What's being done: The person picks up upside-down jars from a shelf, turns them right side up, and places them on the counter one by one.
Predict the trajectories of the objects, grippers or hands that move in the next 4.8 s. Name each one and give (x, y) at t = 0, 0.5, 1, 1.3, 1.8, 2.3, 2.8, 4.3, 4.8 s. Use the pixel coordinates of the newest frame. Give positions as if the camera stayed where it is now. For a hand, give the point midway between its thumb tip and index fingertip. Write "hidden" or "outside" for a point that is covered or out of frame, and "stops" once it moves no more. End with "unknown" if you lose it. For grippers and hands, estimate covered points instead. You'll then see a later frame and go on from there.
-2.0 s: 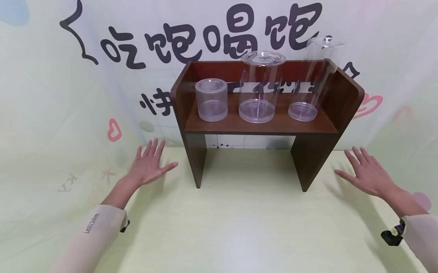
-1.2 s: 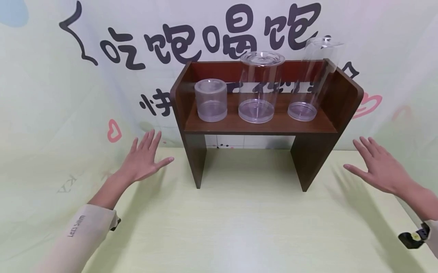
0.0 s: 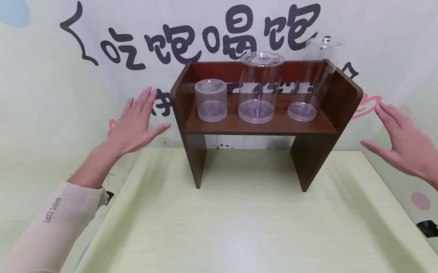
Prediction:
tall narrow clear jar: (312, 79) (312, 79) (312, 79) (312, 79) (312, 79) (312, 79) (313, 79) (318, 100) (307, 116)
left hand: (157, 107) (166, 89) (180, 87) (186, 89) stops
right hand: (362, 124) (371, 102) (361, 76) (342, 62) (317, 54) (310, 55) (309, 55) (333, 82) (322, 103)

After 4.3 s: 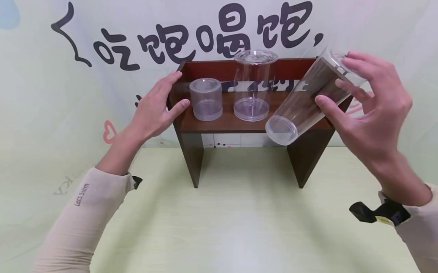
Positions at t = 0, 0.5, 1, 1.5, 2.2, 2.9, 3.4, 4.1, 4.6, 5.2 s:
tall narrow clear jar: (311, 97) (301, 113) (282, 127) (275, 133) (259, 141) (239, 155) (222, 168) (198, 179) (181, 190) (171, 193)
left hand: (179, 88) (180, 88) (203, 120) (230, 146) (224, 152) (206, 157) (197, 165) (183, 172) (173, 179) (167, 182)
right hand: (324, 78) (314, 99) (301, 113) (299, 121) (283, 134) (291, 133) (318, 101) (319, 90) (320, 82) (316, 82)

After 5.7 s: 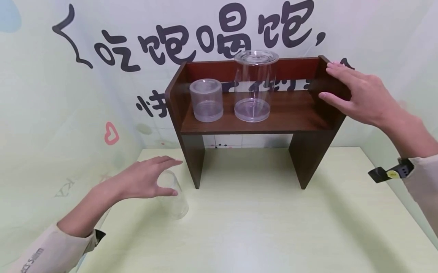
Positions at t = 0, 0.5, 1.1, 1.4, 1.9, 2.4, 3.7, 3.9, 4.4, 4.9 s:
short frosted clear jar: (207, 100) (207, 100) (207, 100) (207, 100) (207, 100) (208, 100) (209, 105) (208, 109) (213, 125) (220, 138)
left hand: (174, 177) (185, 148) (200, 115) (205, 97) (206, 83) (208, 83) (208, 94) (207, 97) (210, 115) (215, 130)

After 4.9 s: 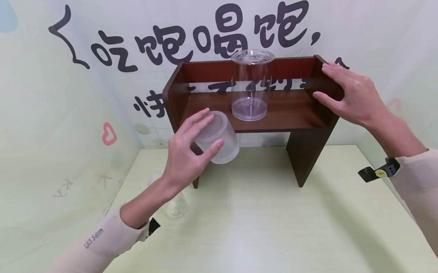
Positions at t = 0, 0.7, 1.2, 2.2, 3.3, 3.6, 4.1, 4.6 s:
short frosted clear jar: (217, 137) (232, 157) (239, 158) (241, 154) (258, 162) (266, 167) (277, 173) (287, 184)
left hand: (212, 129) (223, 149) (224, 149) (224, 147) (218, 142) (210, 133) (194, 95) (183, 81)
right hand: (312, 82) (310, 87) (284, 121) (247, 160) (259, 166) (264, 169) (272, 174) (281, 181)

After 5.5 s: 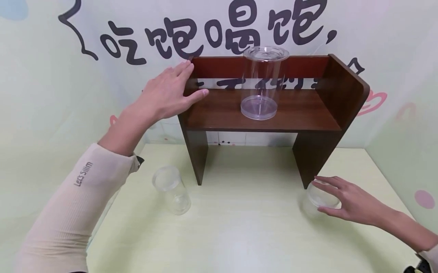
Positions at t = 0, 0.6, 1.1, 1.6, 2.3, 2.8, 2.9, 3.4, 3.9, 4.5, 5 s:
short frosted clear jar: (320, 198) (327, 201) (332, 203) stops
large wide clear jar: (262, 83) (262, 83) (262, 83) (262, 83) (262, 83) (262, 83) (262, 83) (262, 83) (263, 83) (264, 83) (272, 87)
right hand: (308, 196) (316, 198) (314, 195) (302, 186) (295, 117) (281, 79) (278, 75) (263, 63) (254, 62) (257, 63) (271, 66)

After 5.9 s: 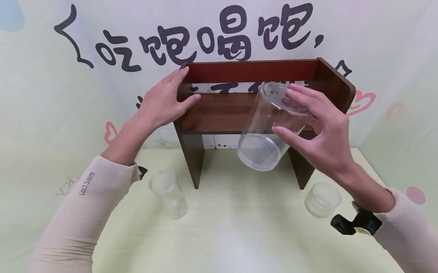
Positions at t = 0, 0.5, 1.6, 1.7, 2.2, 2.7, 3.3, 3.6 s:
large wide clear jar: (272, 127) (272, 136) (263, 141) (263, 142) (259, 147) (253, 152) (246, 161) (244, 168)
left hand: (188, 82) (180, 69) (228, 148) (230, 152) (226, 155) (220, 154) (217, 162) (221, 168)
right hand: (277, 113) (281, 122) (285, 133) (285, 134) (277, 140) (273, 147) (298, 116) (309, 97)

